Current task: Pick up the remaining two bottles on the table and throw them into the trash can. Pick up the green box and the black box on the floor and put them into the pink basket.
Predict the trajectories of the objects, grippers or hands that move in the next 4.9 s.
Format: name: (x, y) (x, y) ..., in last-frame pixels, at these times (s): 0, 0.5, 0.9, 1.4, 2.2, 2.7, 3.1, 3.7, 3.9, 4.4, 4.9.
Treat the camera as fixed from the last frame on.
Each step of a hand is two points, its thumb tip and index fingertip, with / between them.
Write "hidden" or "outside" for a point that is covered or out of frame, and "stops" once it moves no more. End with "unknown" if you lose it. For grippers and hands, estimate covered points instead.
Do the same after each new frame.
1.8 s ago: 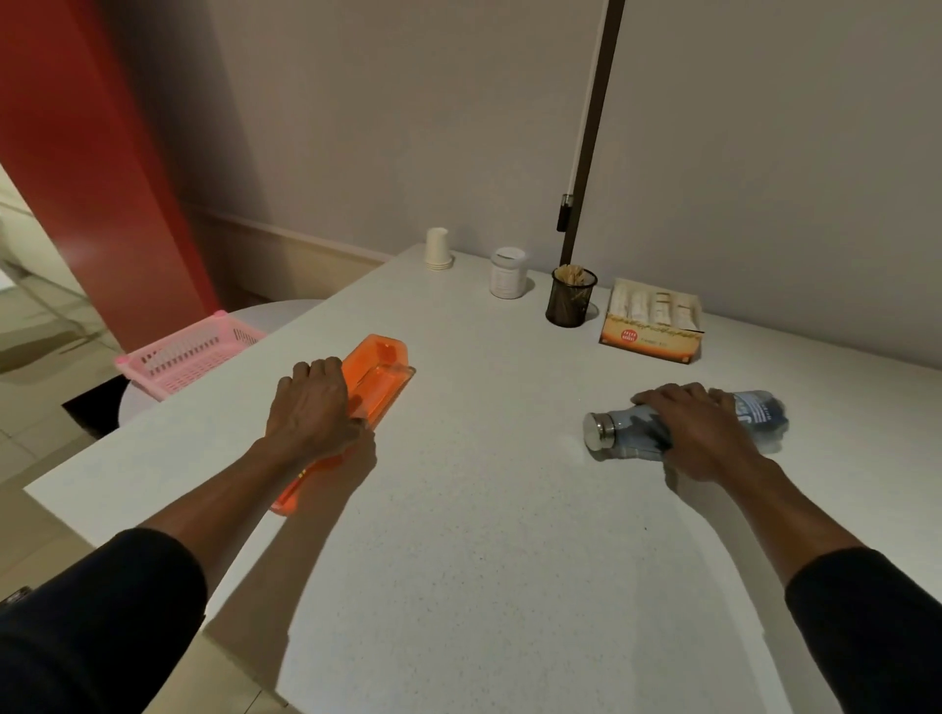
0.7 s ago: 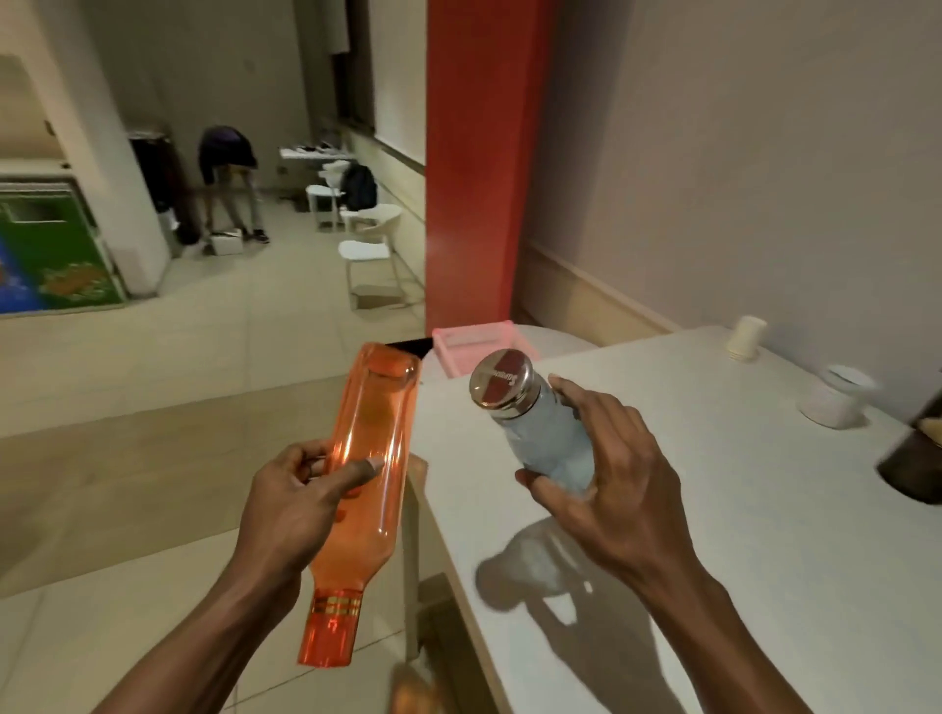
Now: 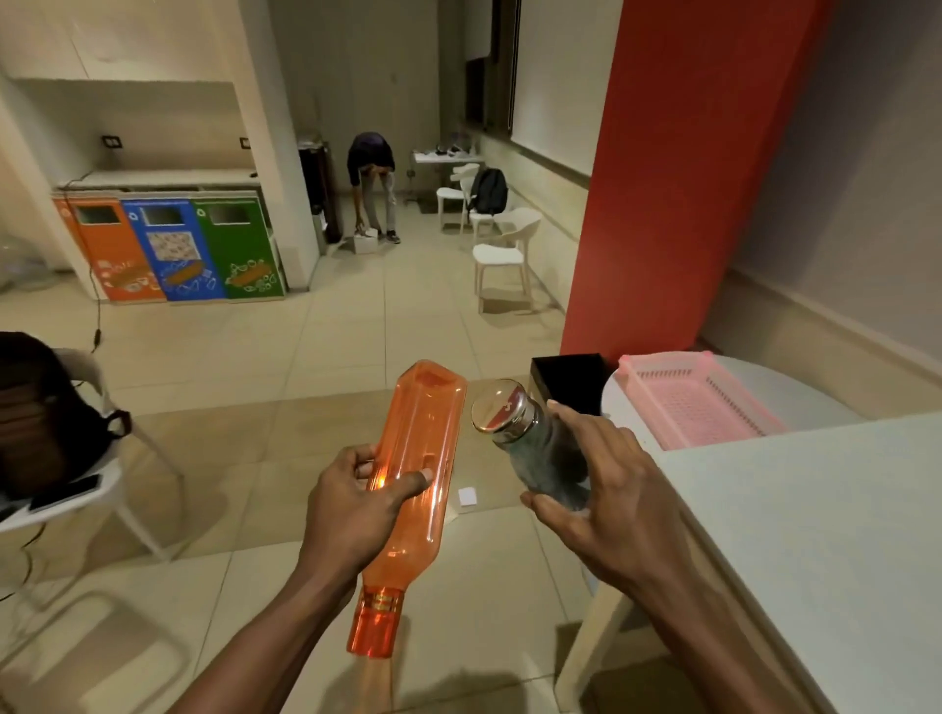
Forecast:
orange plastic bottle: (409, 498) (394, 483) (394, 464) (422, 425) (474, 413) (522, 412) (551, 415) (561, 422) (567, 423) (581, 425) (581, 425)
grey translucent bottle with metal cap: (545, 453) (491, 462) (487, 434) (497, 408) (535, 398) (577, 408) (588, 418) (578, 411) (589, 407) stops
left hand: (424, 472)/(385, 442) (408, 429)/(375, 409) (418, 406)/(396, 388) (435, 361)/(421, 350) (500, 346)/(485, 343) (547, 351)/(534, 353) (566, 359)/(558, 360) (569, 362)/(562, 363) (554, 368)/(545, 372) (521, 375)/(507, 380) (467, 375)/(460, 373)
right hand: (526, 496)/(557, 403) (465, 449)/(488, 396) (467, 403)/(488, 369) (470, 360)/(490, 340) (522, 337)/(542, 337) (567, 350)/(591, 353) (579, 358)/(598, 367) (584, 371)/(593, 375) (576, 367)/(585, 370) (545, 367)/(552, 368) (491, 369)/(503, 370)

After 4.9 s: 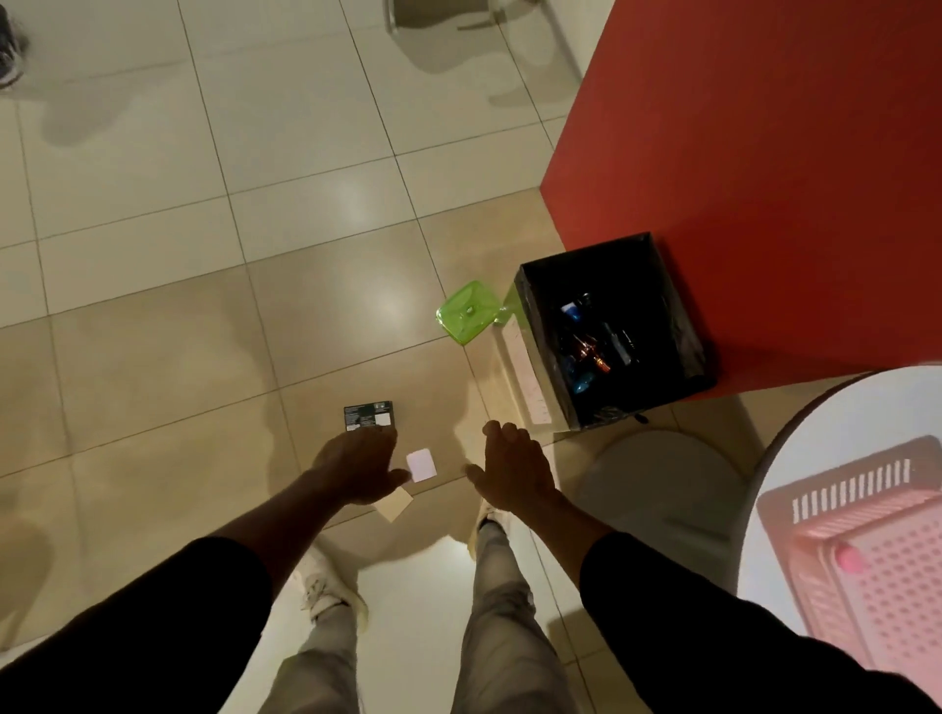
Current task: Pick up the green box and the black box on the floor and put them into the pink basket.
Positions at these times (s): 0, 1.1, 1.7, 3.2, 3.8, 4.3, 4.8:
green plastic box lid: (469, 312) (469, 312) (469, 312) (469, 312) (469, 313) (457, 311) (421, 298)
small black box: (369, 417) (369, 417) (369, 417) (369, 417) (381, 413) (393, 405) (393, 377)
left hand: (400, 477)/(381, 444) (86, 441)/(98, 340) (161, 226)/(230, 172) (407, 301)/(441, 294) (450, 320)/(480, 289) (449, 309)/(469, 277) (416, 283)/(420, 273)
right hand: (456, 466)/(484, 437) (180, 417)/(252, 376) (252, 271)/(321, 290) (366, 377)/(382, 403) (365, 392)/(385, 417) (373, 387)/(399, 410) (362, 355)/(396, 384)

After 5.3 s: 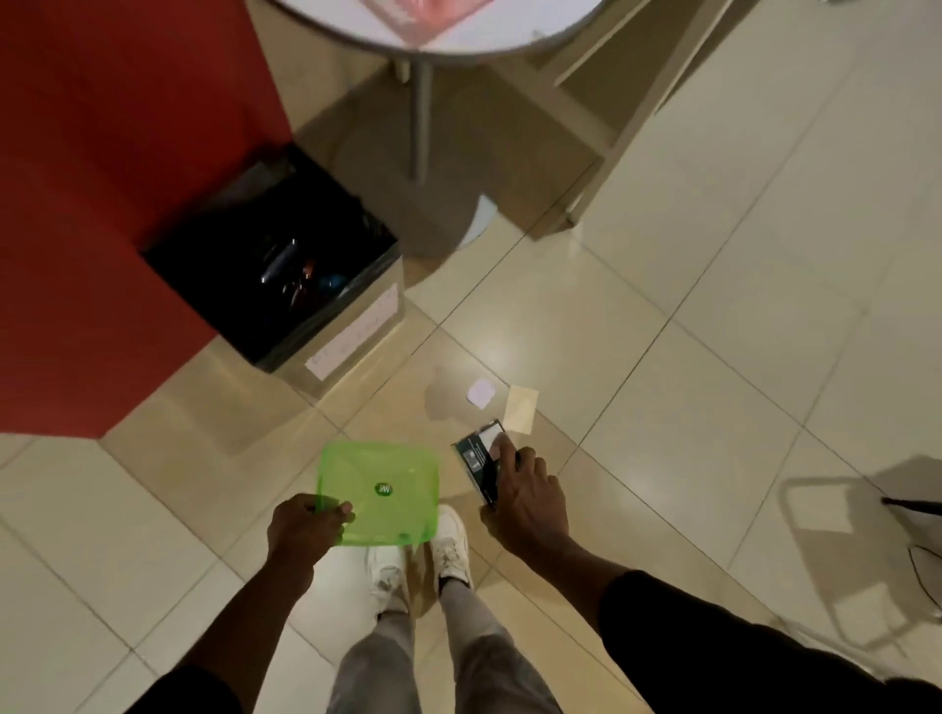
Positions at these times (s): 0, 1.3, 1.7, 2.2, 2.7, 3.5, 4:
green plastic box lid: (378, 492) (625, 310) (644, 184) outside outside outside outside
small black box: (486, 459) (768, 302) (762, 171) outside outside outside outside
left hand: (348, 513)/(333, 513) (606, 349)/(592, 350) (634, 228)/(621, 228) (626, 47)/(617, 42) outside outside outside
right hand: (486, 517)/(504, 444) (807, 334)/(828, 270) (798, 184)/(815, 119) outside outside outside outside

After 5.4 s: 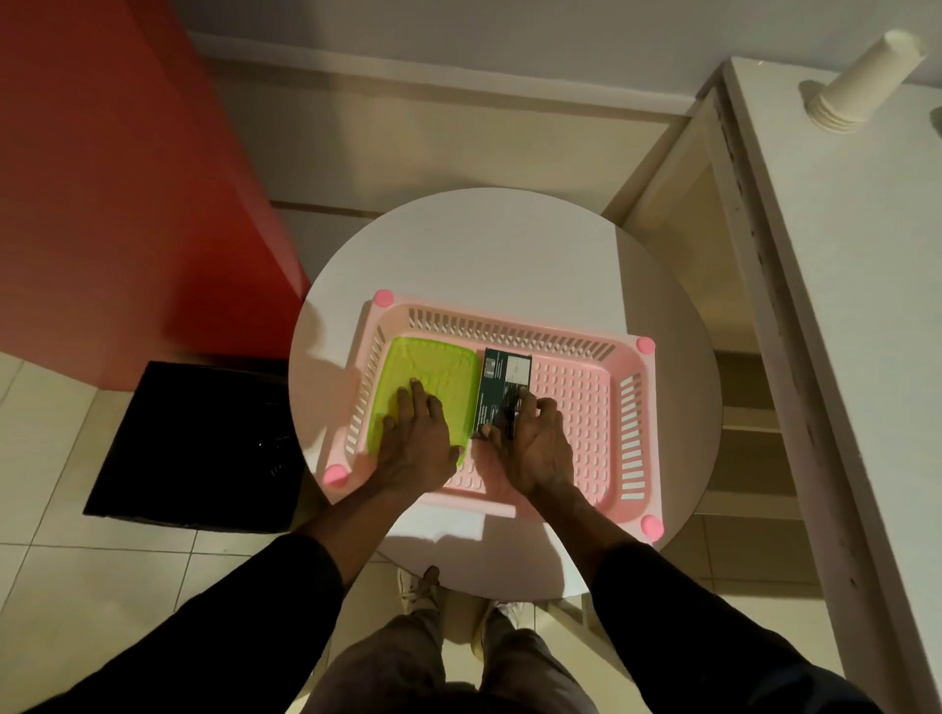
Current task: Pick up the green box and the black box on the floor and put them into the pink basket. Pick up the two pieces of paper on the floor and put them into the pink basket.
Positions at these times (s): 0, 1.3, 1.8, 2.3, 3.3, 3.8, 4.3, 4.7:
small white paper: (297, 669) (297, 669) (297, 669) (297, 669) (297, 669) (297, 669) outside outside
left hand: (460, 448)/(427, 393) outside outside outside outside/(239, 707) (290, 682)/(299, 647) outside/(266, 712) outside
right hand: (488, 431)/(517, 398) outside/(437, 705) outside outside outside outside/(331, 703) outside outside

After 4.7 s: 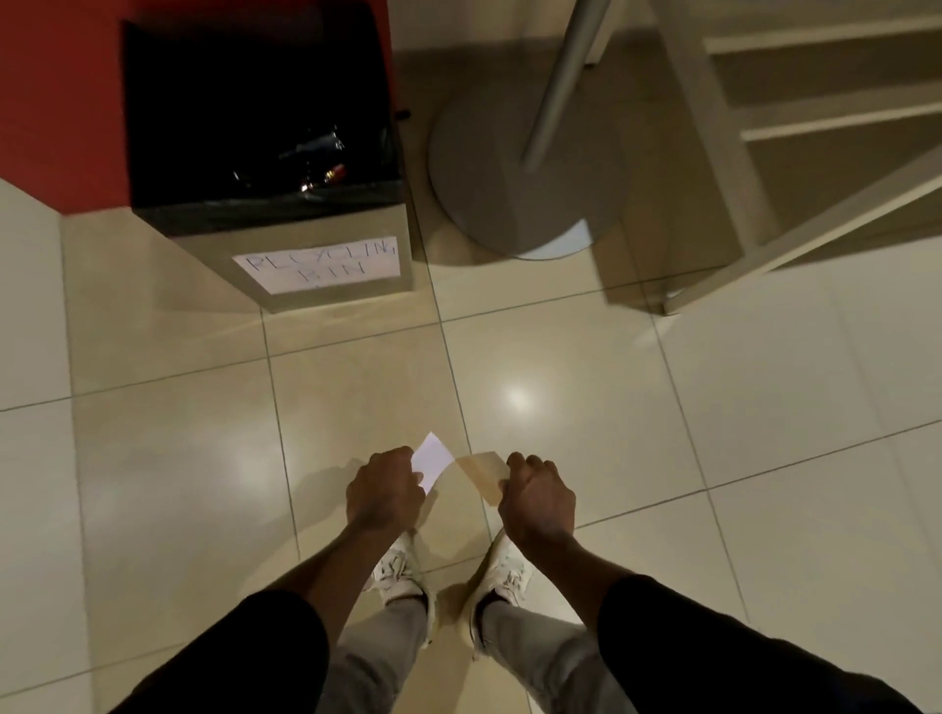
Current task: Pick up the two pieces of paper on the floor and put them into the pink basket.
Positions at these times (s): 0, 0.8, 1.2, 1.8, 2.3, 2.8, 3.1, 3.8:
small white paper: (430, 461) (488, 411) (709, 137) outside outside outside outside outside
tan paper card: (483, 474) (640, 395) (777, 221) outside outside outside outside outside
left hand: (414, 478)/(406, 480) (449, 400)/(438, 422) (665, 150)/(666, 145) outside outside outside outside outside
right hand: (511, 479)/(513, 469) (715, 426)/(693, 408) (880, 220)/(838, 227) outside outside outside outside outside

